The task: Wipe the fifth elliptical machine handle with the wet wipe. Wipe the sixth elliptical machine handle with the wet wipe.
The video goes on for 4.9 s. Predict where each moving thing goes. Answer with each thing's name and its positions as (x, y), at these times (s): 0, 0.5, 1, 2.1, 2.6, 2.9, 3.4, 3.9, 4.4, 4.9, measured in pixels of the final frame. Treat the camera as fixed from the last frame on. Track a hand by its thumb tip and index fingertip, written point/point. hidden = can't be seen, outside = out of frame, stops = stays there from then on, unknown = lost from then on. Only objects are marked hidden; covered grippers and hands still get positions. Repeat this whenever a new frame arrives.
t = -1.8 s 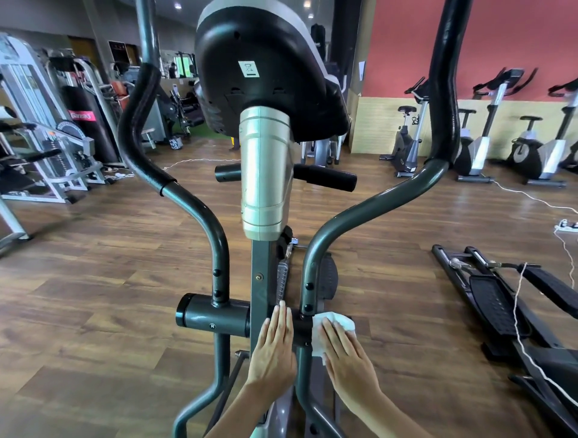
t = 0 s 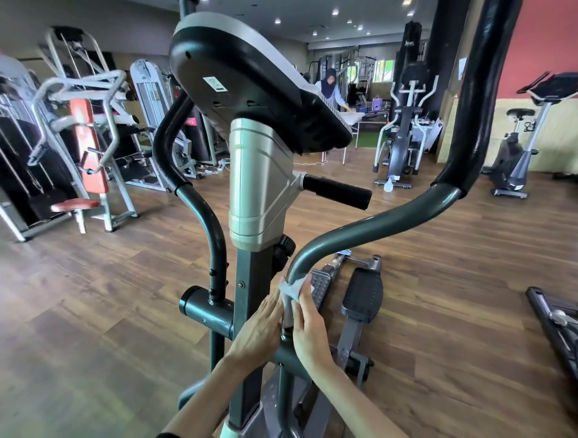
white wet wipe: (291, 294) (294, 311) (297, 328) (340, 352) (428, 337) (486, 314) (534, 285) (528, 244) (526, 208) (510, 192)

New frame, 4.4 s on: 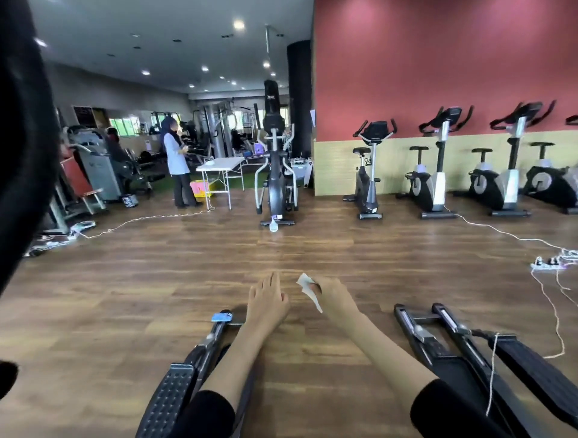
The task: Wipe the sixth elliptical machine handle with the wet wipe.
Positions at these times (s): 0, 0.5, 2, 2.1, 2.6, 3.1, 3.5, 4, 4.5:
white wet wipe: (309, 290) (305, 261) (157, 184) (146, 175) (70, 67) outside outside outside outside
left hand: (280, 293)/(277, 272) (283, 262)/(273, 243) (154, 199)/(127, 166) (150, 189)/(121, 151) (122, 87)/(77, 6) outside outside outside outside
right hand: (316, 286)/(311, 294) (309, 255)/(312, 263) (162, 176)/(151, 179) (151, 164)/(134, 161) (86, 51)/(47, 41) outside outside outside outside

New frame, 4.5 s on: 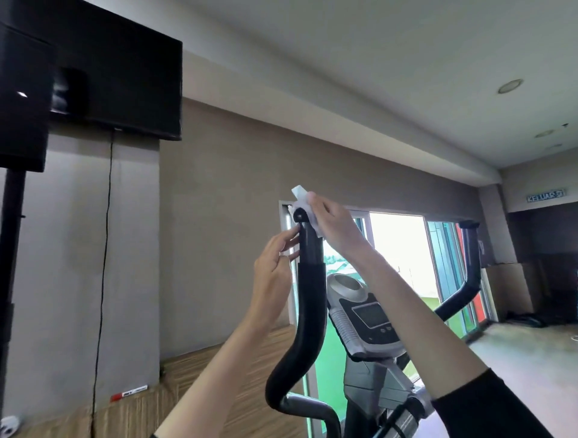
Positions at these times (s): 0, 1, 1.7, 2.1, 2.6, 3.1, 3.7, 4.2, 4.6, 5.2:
white wet wipe: (305, 207) (303, 243) (305, 278) (317, 290) (304, 327) (308, 274) (305, 293) (303, 347) (308, 314) (300, 363)
left hand: (282, 254)/(302, 226) (287, 256)/(301, 228) (288, 259)/(297, 226) (290, 260)/(300, 228) (291, 265)/(298, 230) (291, 262)/(297, 229) (301, 285)/(310, 246) (290, 297)/(309, 253) (288, 303)/(307, 260) (289, 318)/(314, 276)
right hand: (309, 193)/(312, 222) (304, 251)/(324, 226) (295, 301)/(321, 262) (298, 306)/(324, 273) (299, 345)/(317, 313) (302, 299)/(317, 266) (295, 306)/(322, 279) (297, 351)/(319, 324) (300, 321)/(324, 297) (291, 355)/(316, 331)

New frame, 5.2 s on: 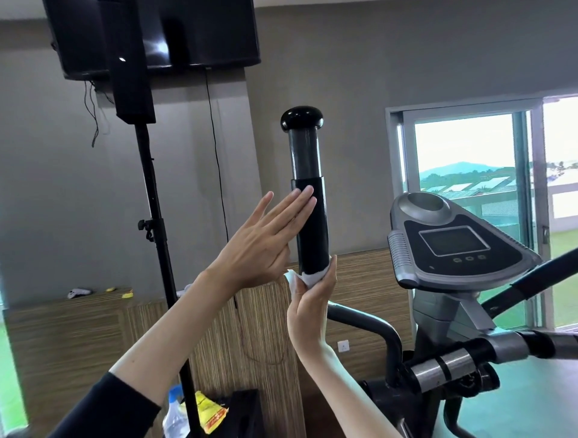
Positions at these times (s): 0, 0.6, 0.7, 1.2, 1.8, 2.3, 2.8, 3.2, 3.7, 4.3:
white wet wipe: (308, 279) (309, 291) (308, 296) (312, 282) (314, 296) (320, 303) (319, 294) (344, 310) (340, 307) (381, 325)
left hand: (282, 236)/(308, 194) (292, 266)/(318, 227) (292, 272)/(318, 233) (297, 278)/(315, 238) (298, 315)/(309, 281) (300, 314)/(309, 282) (303, 318)/(306, 287) (312, 332)/(311, 302) (313, 335)/(313, 304) (332, 340)/(335, 306)
right hand: (298, 271)/(331, 252) (300, 282)/(324, 264) (298, 289)/(321, 269) (301, 278)/(329, 257) (291, 296)/(324, 277) (305, 305)/(324, 286) (292, 299)/(318, 278) (330, 313)/(341, 298) (324, 313)/(333, 295) (368, 328)/(380, 313)

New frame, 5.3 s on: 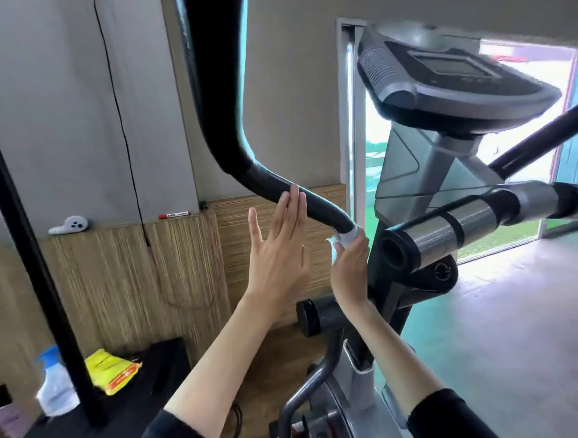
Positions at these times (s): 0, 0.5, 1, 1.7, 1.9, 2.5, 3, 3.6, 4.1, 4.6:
white wet wipe: (344, 240) (332, 216) (347, 247) (350, 277) (348, 290) (350, 298) (332, 304) (352, 316) (368, 291) (366, 301)
left hand: (296, 243)/(297, 192) (298, 243)/(296, 193) (299, 323)/(291, 283) (313, 326)/(311, 295) (312, 327)/(311, 296) (312, 328)/(309, 296) (314, 322)/(310, 293) (307, 323)/(302, 291) stops
right hand: (334, 240)/(352, 226) (319, 226)/(335, 201) (343, 247)/(361, 232) (349, 280)/(352, 275) (352, 297)/(350, 281) (335, 308)/(350, 287) (316, 321)/(319, 298) (337, 326)/(348, 302) (356, 300)/(355, 291) (357, 310)/(358, 290)

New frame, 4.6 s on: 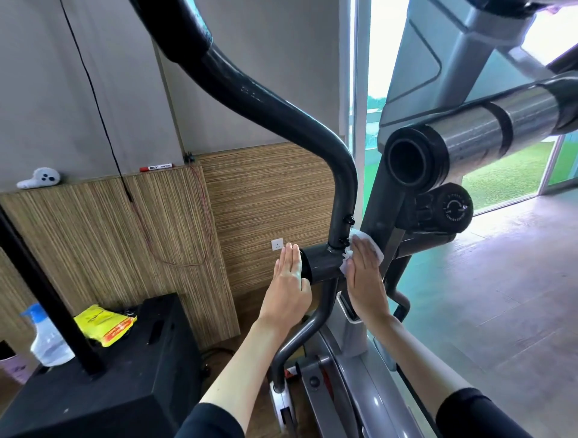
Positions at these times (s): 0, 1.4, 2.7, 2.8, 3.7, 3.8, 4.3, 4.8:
white wet wipe: (362, 249) (343, 243) (333, 228) (327, 247) (353, 257) (356, 254) (325, 265) (324, 267)
right hand: (352, 259)/(354, 238) (347, 238)/(358, 221) (326, 242)/(320, 237) (319, 257)/(315, 250) (342, 262)/(353, 240) (346, 256)/(358, 234) (307, 278)/(322, 252) (315, 285)/(311, 254)

